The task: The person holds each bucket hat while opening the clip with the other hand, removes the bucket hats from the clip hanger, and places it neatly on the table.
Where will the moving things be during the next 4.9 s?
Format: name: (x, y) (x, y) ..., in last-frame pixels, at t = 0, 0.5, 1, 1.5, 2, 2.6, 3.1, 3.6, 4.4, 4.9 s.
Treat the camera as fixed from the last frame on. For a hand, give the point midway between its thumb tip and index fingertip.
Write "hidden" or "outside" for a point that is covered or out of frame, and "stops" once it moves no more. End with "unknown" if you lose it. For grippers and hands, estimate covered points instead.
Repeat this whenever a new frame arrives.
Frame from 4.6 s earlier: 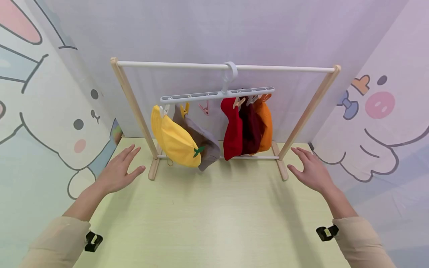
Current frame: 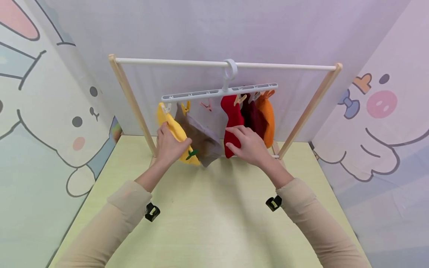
yellow bucket hat: (177, 134) (174, 140) (174, 144) (174, 147) (176, 151) (176, 155) (177, 158) (178, 161) (182, 166) (184, 167)
left hand: (176, 130) (172, 135) (169, 137) (168, 142) (167, 144) (167, 149) (168, 151) (170, 153) (174, 157) (176, 159)
right hand: (227, 138) (220, 136) (211, 133) (205, 132) (197, 130) (188, 130) (183, 129) (179, 129) (175, 127) (175, 129)

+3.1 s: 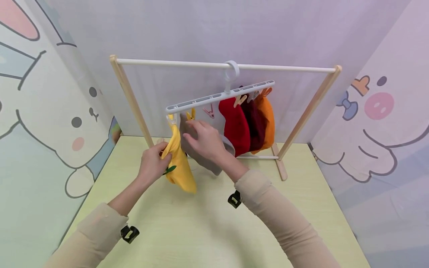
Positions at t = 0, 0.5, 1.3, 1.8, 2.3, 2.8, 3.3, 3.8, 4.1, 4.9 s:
yellow bucket hat: (178, 159) (179, 162) (183, 167) (185, 168) (186, 169) (184, 168) stops
left hand: (169, 151) (171, 154) (175, 158) (178, 160) (179, 161) (179, 160) (178, 160) stops

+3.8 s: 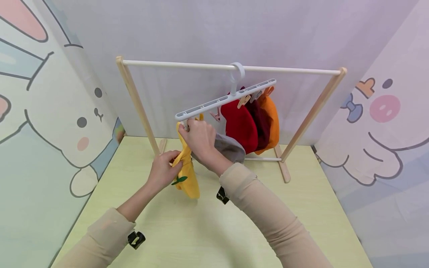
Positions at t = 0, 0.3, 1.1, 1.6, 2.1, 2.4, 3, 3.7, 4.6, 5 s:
yellow bucket hat: (187, 168) (186, 167) (185, 168) (181, 173) (178, 173) (175, 172) (164, 168) (150, 171) (128, 181) (121, 186)
left hand: (182, 160) (181, 160) (179, 161) (173, 161) (170, 161) (167, 161) (153, 159) (139, 160) (117, 165) (112, 168)

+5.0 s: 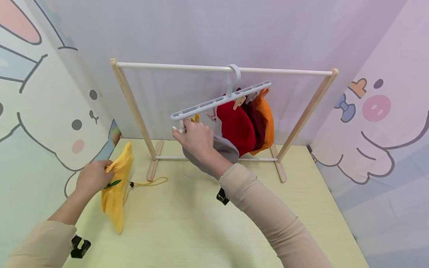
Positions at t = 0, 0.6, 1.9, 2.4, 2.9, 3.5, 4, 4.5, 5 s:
yellow bucket hat: (117, 188) (112, 193) (113, 187) (105, 194) stops
left hand: (108, 170) (107, 172) (124, 182) (127, 186) (131, 189) (133, 192) stops

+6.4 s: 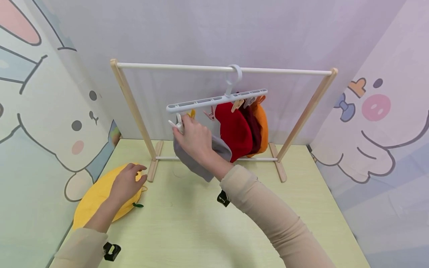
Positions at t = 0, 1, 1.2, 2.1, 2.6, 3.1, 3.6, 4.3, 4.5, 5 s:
gray bucket hat: (196, 162) (196, 162) (196, 162) (196, 162) (196, 162) (196, 162) (202, 144) (202, 142) (201, 145) (196, 143)
left hand: (143, 175) (157, 163) (159, 161) (173, 153) (183, 147) (188, 137) (192, 129) (194, 124) (191, 124) (185, 126)
right hand: (177, 125) (178, 122) (181, 121) (207, 121) (213, 128) (218, 130) (222, 130) (221, 131) (221, 130) (218, 128)

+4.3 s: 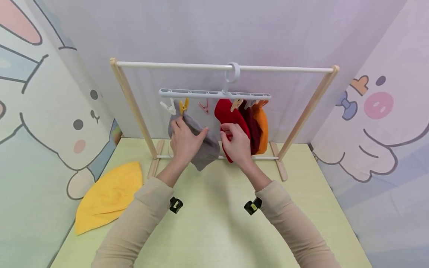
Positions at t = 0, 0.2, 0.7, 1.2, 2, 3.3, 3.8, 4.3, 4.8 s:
gray bucket hat: (199, 141) (199, 143) (193, 142) (191, 143) (191, 145) (192, 152) (194, 156) (195, 159) (197, 160)
left hand: (193, 123) (191, 123) (185, 125) (183, 125) (184, 127) (188, 134) (192, 137) (195, 138) (196, 139)
right hand: (221, 130) (221, 129) (218, 127) (215, 125) (207, 118) (193, 113) stops

